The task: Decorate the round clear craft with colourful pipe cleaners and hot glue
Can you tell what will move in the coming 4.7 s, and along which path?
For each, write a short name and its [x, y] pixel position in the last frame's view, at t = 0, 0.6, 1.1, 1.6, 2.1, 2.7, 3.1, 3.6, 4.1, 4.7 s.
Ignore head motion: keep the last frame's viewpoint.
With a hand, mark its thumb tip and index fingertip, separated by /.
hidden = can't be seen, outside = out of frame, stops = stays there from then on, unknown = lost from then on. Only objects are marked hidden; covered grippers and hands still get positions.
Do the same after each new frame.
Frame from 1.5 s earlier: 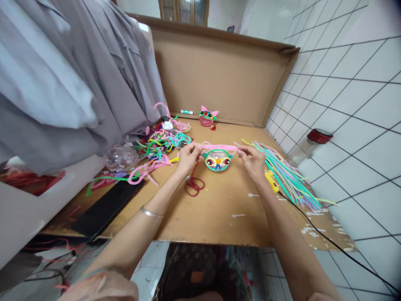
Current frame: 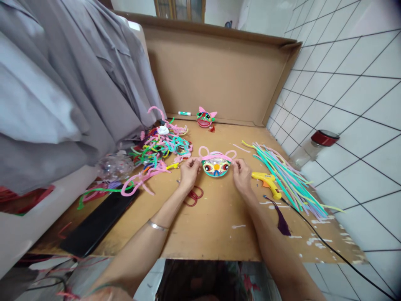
left hand: [202, 158]/[200, 164] [203, 162]/[201, 167] [205, 163]/[202, 166] [207, 165]/[204, 168] [208, 166]/[208, 168] [205, 168]/[202, 170] [203, 169]/[200, 170] [205, 166]/[198, 166] stops
right hand: [234, 162]/[232, 165] [231, 164]/[230, 167] [230, 164]/[231, 167] [231, 167]/[231, 169] [232, 168]/[234, 169] [229, 169]/[231, 170] stops

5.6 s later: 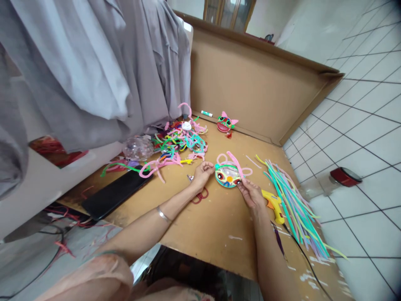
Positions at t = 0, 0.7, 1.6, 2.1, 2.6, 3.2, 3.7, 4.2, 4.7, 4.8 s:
folded pink pipe cleaner strip: [237, 165] [232, 167] [231, 167] [231, 168] [231, 169] [232, 168] [231, 170] [234, 165] [232, 170] [231, 170]
left hand: [216, 169]/[212, 168] [217, 163]/[216, 169] [218, 160]/[216, 167] [219, 162]/[215, 167] [219, 164]/[215, 166] [219, 168]/[215, 169] [219, 169]/[215, 172] [217, 167]/[213, 170] [217, 160]/[213, 166] [220, 163]/[213, 168]

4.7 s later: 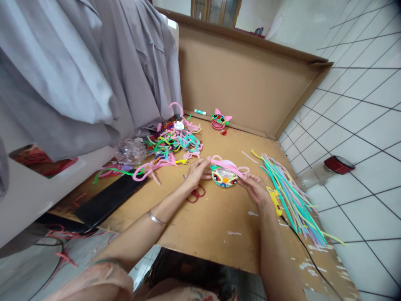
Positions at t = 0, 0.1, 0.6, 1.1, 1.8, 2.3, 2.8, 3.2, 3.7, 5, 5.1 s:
left hand: [212, 158]/[209, 164] [215, 160]/[208, 166] [214, 161]/[209, 164] [215, 160]/[208, 165] [214, 167]/[209, 169] [215, 170]/[211, 172] [216, 173]/[211, 173] [216, 173]/[211, 170] [214, 173]/[209, 171] [214, 169]/[213, 169] [215, 169]/[214, 169]

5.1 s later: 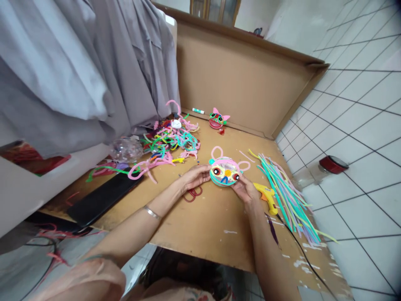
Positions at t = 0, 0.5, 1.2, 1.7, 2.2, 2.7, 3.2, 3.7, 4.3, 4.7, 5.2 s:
folded pink pipe cleaner strip: [226, 161] [225, 160] [227, 159] [225, 159] [226, 158] [223, 155] [224, 157] [226, 157] [228, 151] [228, 151] [230, 154]
round clear craft with face and pink loop ears: [224, 171] [224, 172] [226, 161] [225, 160] [225, 160] [222, 160] [223, 160] [224, 161] [225, 161] stops
left hand: [212, 168]/[211, 168] [211, 168]/[216, 169] [216, 159]/[220, 151] [216, 156]/[220, 151] [217, 157]/[218, 154] [212, 155]/[214, 155] [213, 156]/[215, 154] [216, 156]/[215, 154] [215, 154]/[215, 157] [216, 155]/[217, 158] [217, 159]/[214, 159]
right hand: [236, 174]/[239, 173] [235, 173]/[236, 168] [237, 164]/[238, 160] [235, 165]/[237, 160] [236, 163]/[237, 160] [232, 163]/[235, 156] [233, 163]/[235, 159] [233, 164]/[236, 162] [236, 160]/[234, 158] stops

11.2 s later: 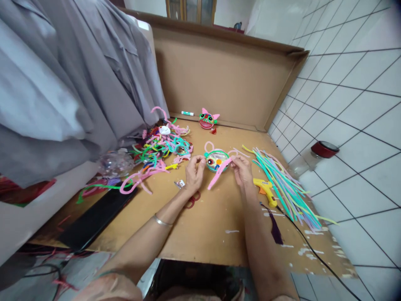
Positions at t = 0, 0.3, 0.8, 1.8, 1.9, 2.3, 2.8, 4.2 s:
folded pink pipe cleaner strip: [220, 171] [221, 163] [218, 162] [226, 177] [226, 178] [216, 166] [210, 161] [200, 170]
left hand: [205, 160]/[207, 162] [219, 165]/[218, 163] [216, 162]/[216, 164] [212, 165]/[211, 164] [212, 165]/[213, 164] [217, 166]/[219, 165] [205, 155]/[210, 155] [190, 147]/[189, 151]
right hand: [233, 157]/[236, 163] [225, 158]/[225, 163] [221, 158]/[222, 159] [216, 161]/[213, 162] [216, 162]/[214, 158] [211, 167]/[213, 152] [211, 167]/[211, 171] [205, 175]/[212, 184]

